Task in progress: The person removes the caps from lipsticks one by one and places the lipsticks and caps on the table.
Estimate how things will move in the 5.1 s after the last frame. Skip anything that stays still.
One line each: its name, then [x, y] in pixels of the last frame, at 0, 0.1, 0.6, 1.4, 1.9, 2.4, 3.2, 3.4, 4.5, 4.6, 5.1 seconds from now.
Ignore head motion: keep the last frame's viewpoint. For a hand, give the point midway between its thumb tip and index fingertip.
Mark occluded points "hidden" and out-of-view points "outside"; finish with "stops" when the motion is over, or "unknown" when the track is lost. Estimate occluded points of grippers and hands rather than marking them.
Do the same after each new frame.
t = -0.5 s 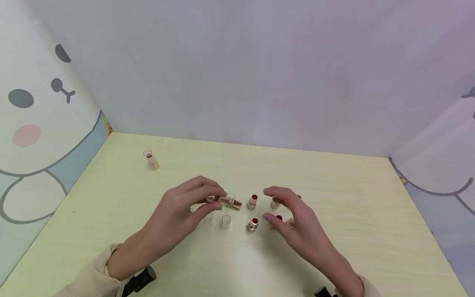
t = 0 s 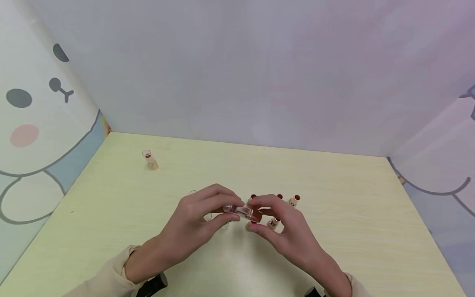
gold lipstick with red tip: [249, 214] [249, 215] [251, 216] [250, 217] [262, 213] [267, 211] [284, 203] [288, 203] [306, 197] [307, 197] [318, 195]
clear lipstick cap: [234, 210] [234, 210] [235, 213] [233, 213] [214, 196] [200, 190] [179, 187] [175, 188] [178, 195] stops
left hand: [240, 218] [242, 219] [243, 221] [241, 221] [215, 202] [201, 196] [180, 192] [177, 193] [179, 200] [180, 199] [177, 190]
right hand: [248, 221] [249, 222] [251, 227] [251, 228] [265, 225] [266, 219] [283, 210] [286, 209] [306, 203] [308, 203] [318, 201]

